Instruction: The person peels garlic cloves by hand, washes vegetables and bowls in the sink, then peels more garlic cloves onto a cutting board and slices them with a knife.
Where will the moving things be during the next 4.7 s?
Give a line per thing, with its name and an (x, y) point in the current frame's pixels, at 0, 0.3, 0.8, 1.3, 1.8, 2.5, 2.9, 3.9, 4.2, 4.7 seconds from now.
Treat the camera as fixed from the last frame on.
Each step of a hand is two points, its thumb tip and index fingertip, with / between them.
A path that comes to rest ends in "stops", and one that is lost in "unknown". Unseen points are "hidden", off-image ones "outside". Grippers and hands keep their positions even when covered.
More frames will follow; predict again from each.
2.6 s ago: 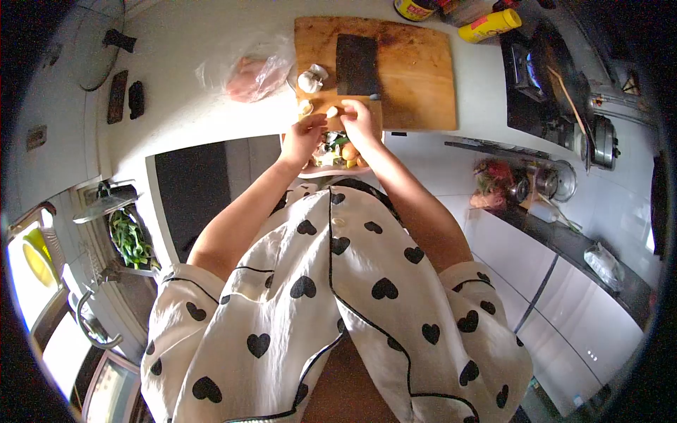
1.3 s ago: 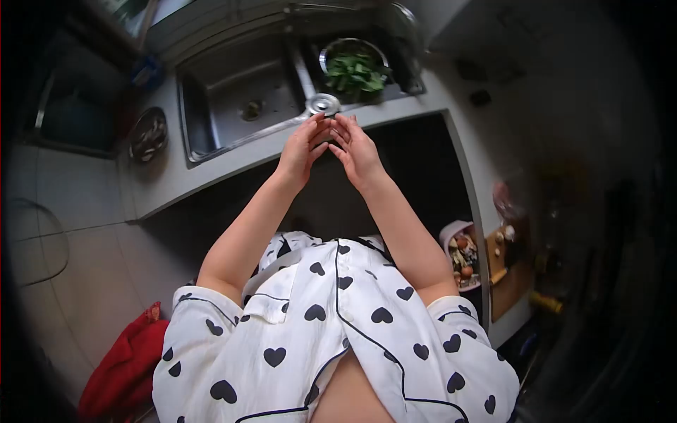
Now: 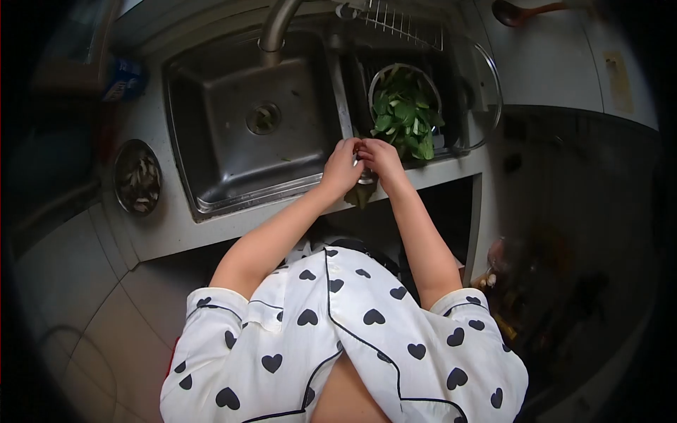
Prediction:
round metal sink stopper: (365, 169) (369, 165) (329, 113) (302, 60) (301, 64) (270, 83) (246, 107) (227, 114) (215, 113) (229, 130)
left hand: (361, 162)/(360, 144) (367, 168)/(367, 153) (332, 121)/(323, 107) (298, 74)/(278, 63) (295, 74)/(282, 61) (270, 94)/(258, 81) (244, 115)/(233, 107) (228, 120)/(221, 116) (217, 119)/(210, 115) (233, 136)/(224, 132)
right hand: (368, 141)/(360, 142) (372, 152)/(368, 148) (366, 58)/(337, 74) (357, 41)/(343, 37) (355, 45)/(340, 41) (280, 57)/(269, 64) (250, 90)/(241, 95) (240, 100)/(252, 82) (227, 123)/(220, 107) (292, 146)/(285, 147)

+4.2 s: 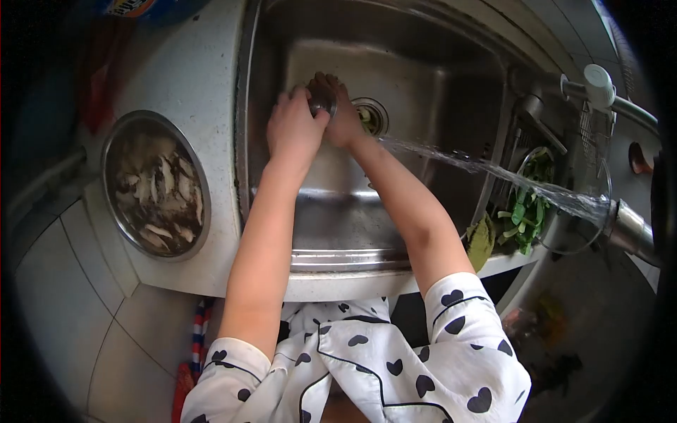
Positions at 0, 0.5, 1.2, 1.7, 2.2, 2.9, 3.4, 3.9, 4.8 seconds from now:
round metal sink stopper: (320, 103) (326, 133) (362, 141) (357, 132) (345, 113) (349, 109) (389, 145) (361, 123) (346, 106)
left hand: (320, 113)/(305, 98) (329, 144)/(312, 129) (359, 153)/(346, 138) (354, 144)/(342, 130) (345, 124)/(331, 111) (348, 120)/(336, 107) (381, 153)/(376, 138) (358, 131)/(346, 116) (344, 114)/(329, 101)
right hand: (315, 114)/(313, 85) (393, 180)/(380, 175) (389, 151)/(393, 148) (369, 131)/(396, 117) (411, 83)/(438, 74) (355, 137)/(343, 114) (416, 156)/(417, 152) (407, 154)/(407, 142) (405, 107)/(402, 101)

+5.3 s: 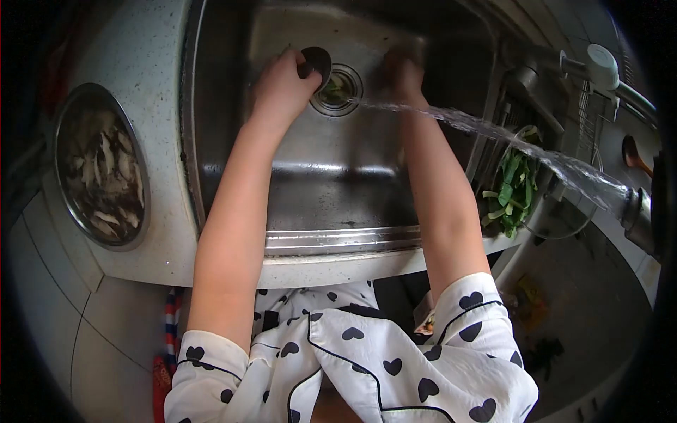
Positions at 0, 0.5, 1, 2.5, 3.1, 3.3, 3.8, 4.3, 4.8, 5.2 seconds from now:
round metal sink stopper: (315, 65) (306, 82) (292, 104) (321, 93) (340, 92) stops
left hand: (313, 75)/(297, 61) (302, 91)/(287, 78) (290, 112)/(276, 96) (319, 106)/(305, 85) (337, 98)/(337, 83) (339, 98)/(338, 84) (337, 107)/(338, 87) (284, 108)/(286, 105) (478, 161)/(481, 153) (542, 177)/(543, 166)
right hand: (393, 59)/(388, 47) (329, 75)/(325, 64) (304, 116)/(303, 78) (354, 68)/(342, 66) (377, 81)/(369, 82) (369, 81)/(363, 82) (369, 75)/(358, 80) (388, 68)/(372, 76) (469, 131)/(460, 112) (555, 191)/(551, 176)

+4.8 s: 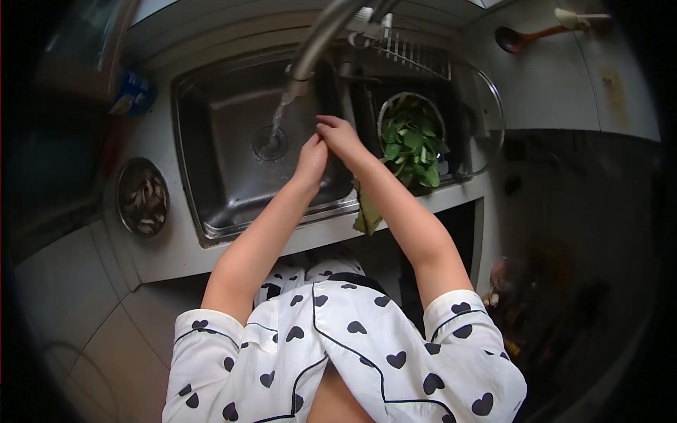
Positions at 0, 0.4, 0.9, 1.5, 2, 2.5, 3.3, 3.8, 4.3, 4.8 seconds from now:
cream-sided steel bowl: (410, 129) (410, 129) (413, 131) (381, 142) (303, 170) (285, 166) (287, 174) (278, 137) (290, 163) (253, 183)
bunch of leafy greens: (410, 145) (410, 145) (415, 145) (389, 157) (251, 162) (231, 162) (201, 161) stops
left hand: (327, 137)/(334, 133) (408, 120)/(411, 113) (384, 117)/(380, 102) (328, 140)/(327, 127) (258, 173)/(265, 170) (251, 179)/(255, 175) (244, 178)/(244, 180) (241, 147)/(247, 137) (233, 154)/(237, 145) (205, 144)/(215, 136)
right hand: (318, 125)/(317, 118) (434, 124)/(430, 116) (442, 147)/(446, 140) (430, 148)/(431, 135) (315, 124)/(321, 120) (293, 114)/(301, 117) (310, 130)/(314, 125) (307, 128)/(311, 100) (346, 148)/(346, 133) (298, 188)/(296, 188)

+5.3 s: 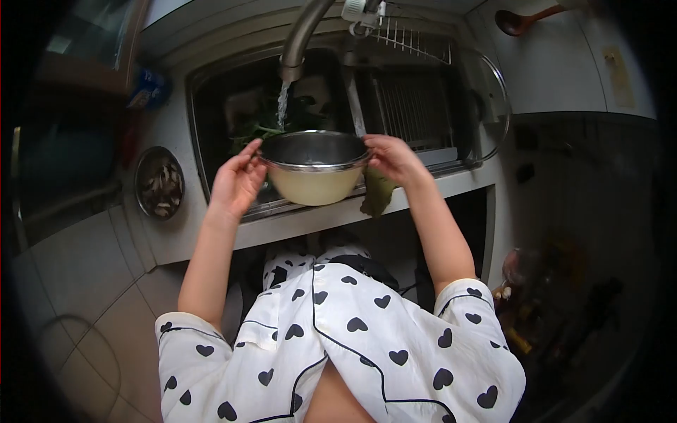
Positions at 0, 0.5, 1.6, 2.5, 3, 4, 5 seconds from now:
cream-sided steel bowl: (314, 166) (422, 115) stops
garlic clove: hidden hidden hidden hidden (513, 308) (502, 311) (505, 320)
left hand: (248, 157)/(259, 140) (393, 116)/(395, 100) (308, 125)/(317, 117) (527, 266)/(527, 252) (513, 306)/(514, 305) (504, 312)/(501, 310) (501, 316)/(501, 313)
right hand: (368, 141)/(362, 139) (456, 130)/(459, 119) (354, 115)/(341, 113) (536, 279)/(523, 252) (512, 313)/(513, 308) (499, 312)/(502, 307) (504, 322)/(506, 318)

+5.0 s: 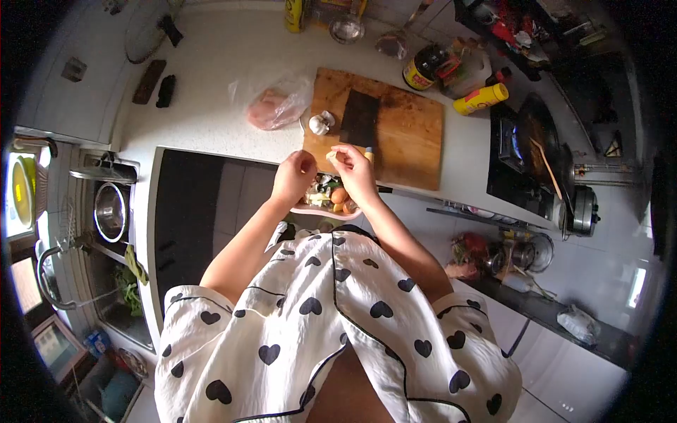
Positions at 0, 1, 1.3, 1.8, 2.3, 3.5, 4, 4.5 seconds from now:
garlic clove: (332, 155) (330, 163) (338, 161) (331, 165) (331, 167) (335, 169) (332, 167) (343, 168)
left hand: (313, 166)/(311, 163) (322, 162)/(321, 162) (313, 162)/(316, 165) (322, 171)/(322, 168) (330, 169)/(328, 173) (322, 173)/(320, 167) (330, 177)/(329, 171) (311, 173)/(307, 170)
right hand: (330, 160)/(333, 151) (333, 169)/(332, 157) (339, 161)/(340, 154) (333, 170)/(336, 162) (341, 175)/(337, 165) (338, 172)/(336, 161) (336, 176)/(335, 164) (350, 170)/(344, 161)

